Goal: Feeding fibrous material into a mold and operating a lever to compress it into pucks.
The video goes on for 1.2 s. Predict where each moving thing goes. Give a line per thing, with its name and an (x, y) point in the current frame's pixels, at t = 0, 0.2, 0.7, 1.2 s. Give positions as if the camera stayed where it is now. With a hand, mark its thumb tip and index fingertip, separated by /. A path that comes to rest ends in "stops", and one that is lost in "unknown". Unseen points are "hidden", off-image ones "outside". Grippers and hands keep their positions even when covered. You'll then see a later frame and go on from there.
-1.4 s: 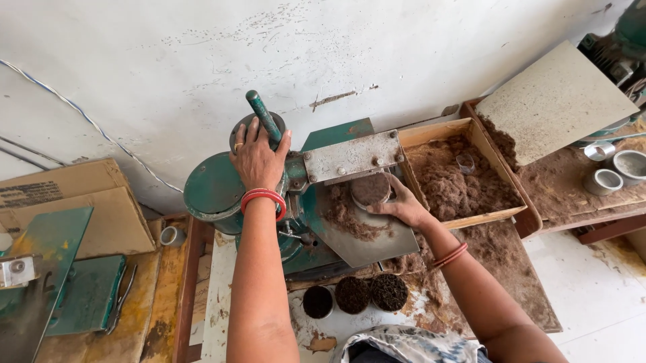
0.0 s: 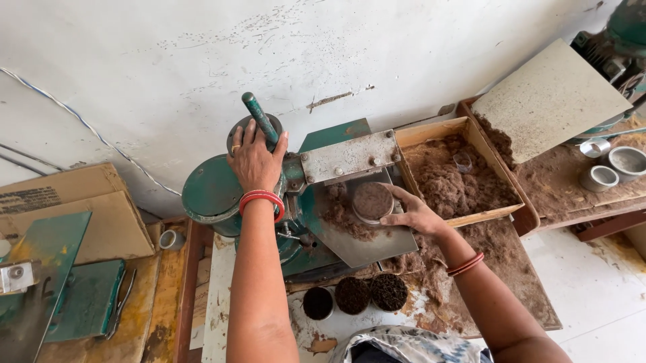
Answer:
round metal mold filled with brown fiber: (371, 202) (371, 197) (365, 182) (373, 202)
right hand: (381, 225)/(378, 188) (371, 224)/(376, 177) (365, 184)/(371, 168) (379, 223)/(380, 184)

